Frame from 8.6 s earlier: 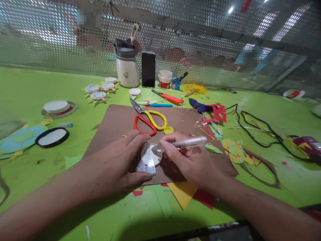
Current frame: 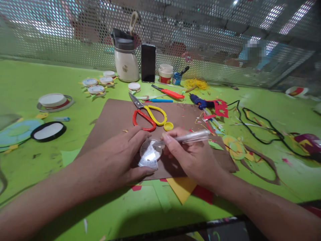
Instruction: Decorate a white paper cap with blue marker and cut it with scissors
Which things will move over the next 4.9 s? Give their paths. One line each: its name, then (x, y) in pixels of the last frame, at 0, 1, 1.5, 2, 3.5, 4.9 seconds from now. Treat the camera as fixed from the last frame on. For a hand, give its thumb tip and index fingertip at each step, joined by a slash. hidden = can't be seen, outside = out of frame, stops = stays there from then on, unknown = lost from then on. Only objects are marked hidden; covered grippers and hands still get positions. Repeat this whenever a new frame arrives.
small clear plastic ruler: (149, 157) (148, 157) (149, 157) (149, 156) (149, 157) (139, 160)
left hand: (151, 168)/(150, 147) (151, 168)/(151, 145) (151, 168)/(151, 145) (152, 169)/(152, 146) (151, 169)/(151, 144) (144, 169)/(149, 139)
right hand: (163, 139)/(163, 147) (164, 138)/(162, 148) (164, 139)/(163, 148) (164, 139)/(163, 148) (165, 144)/(169, 157) (165, 140)/(157, 135)

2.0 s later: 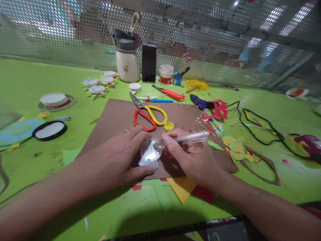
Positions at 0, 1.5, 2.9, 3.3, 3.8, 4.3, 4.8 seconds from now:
clear-barreled pen: (183, 139) (185, 144) (184, 142) (183, 145) (182, 146) (189, 144) (182, 145)
small clear plastic ruler: (149, 156) (149, 156) (140, 160) (141, 160) (144, 160) stops
left hand: (152, 168)/(152, 145) (151, 168)/(151, 144) (145, 169)/(150, 139) (144, 168)/(153, 137) (147, 169)/(151, 143) (148, 169)/(149, 146) (145, 168)/(147, 149)
right hand: (164, 139)/(164, 148) (166, 143)/(169, 156) (166, 139)/(158, 134) (166, 142)/(157, 137) (166, 142)/(157, 138) (166, 141)/(158, 139) (160, 145)/(158, 151)

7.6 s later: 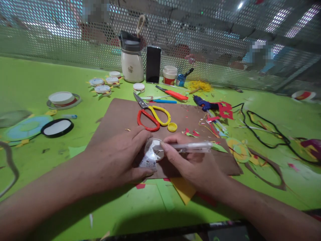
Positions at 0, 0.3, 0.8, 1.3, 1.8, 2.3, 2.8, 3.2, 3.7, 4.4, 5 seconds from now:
clear-barreled pen: (184, 147) (183, 148) (183, 148) (183, 147) (183, 148) (183, 149) (184, 149) (185, 149) (187, 149) (209, 135) (189, 135)
small clear plastic ruler: (148, 159) (149, 159) (149, 159) (149, 158) (148, 158) (149, 158) (149, 158) (149, 158) (149, 158) (143, 158) (127, 132)
left hand: (149, 168)/(152, 150) (149, 168)/(151, 148) (149, 166)/(152, 147) (149, 166)/(151, 150) (149, 167)/(150, 149) (150, 167)/(149, 150) (149, 166)/(150, 149) (150, 167)/(149, 149) (150, 168)/(150, 150) (148, 165)/(145, 146) (137, 140)/(135, 114)
right hand: (161, 149)/(159, 155) (161, 149)/(159, 156) (160, 150)/(158, 155) (161, 149)/(157, 153) (160, 149)/(156, 153) (160, 149)/(158, 155) (161, 149)/(159, 155) (163, 150)/(160, 156) (164, 150)/(164, 161) (181, 127)/(175, 128) (175, 133)/(170, 128)

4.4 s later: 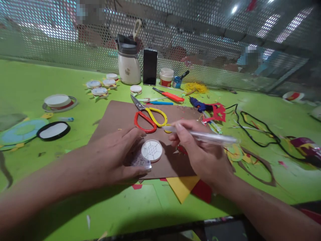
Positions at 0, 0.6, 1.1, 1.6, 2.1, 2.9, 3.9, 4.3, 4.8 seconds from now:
clear-barreled pen: (202, 136) (184, 136) (175, 144) (168, 145) (164, 145) (169, 133) (190, 105) (194, 108) (183, 116)
small clear plastic ruler: (140, 159) (125, 134) (125, 134) (126, 133) (126, 132) (124, 132) (125, 128) (127, 126) (124, 125)
white paper cap with drawn lines: (151, 151) (151, 151) (151, 152) (151, 148) (150, 147) (154, 136) stops
left hand: (145, 166)/(142, 148) (134, 142)/(132, 116) (134, 143)/(134, 117) (133, 142)/(133, 115) (133, 143)/(132, 117) (134, 143)/(134, 119) (137, 139)/(133, 113) (139, 136)/(134, 106) (134, 135)/(131, 105)
right hand: (176, 129)/(171, 129) (171, 134)/(166, 129) (162, 147)/(157, 136) (150, 162)/(151, 137) (149, 160)/(150, 136) (153, 149)/(155, 124) (186, 115)/(184, 95) (190, 113)/(191, 97) (183, 122)/(179, 105)

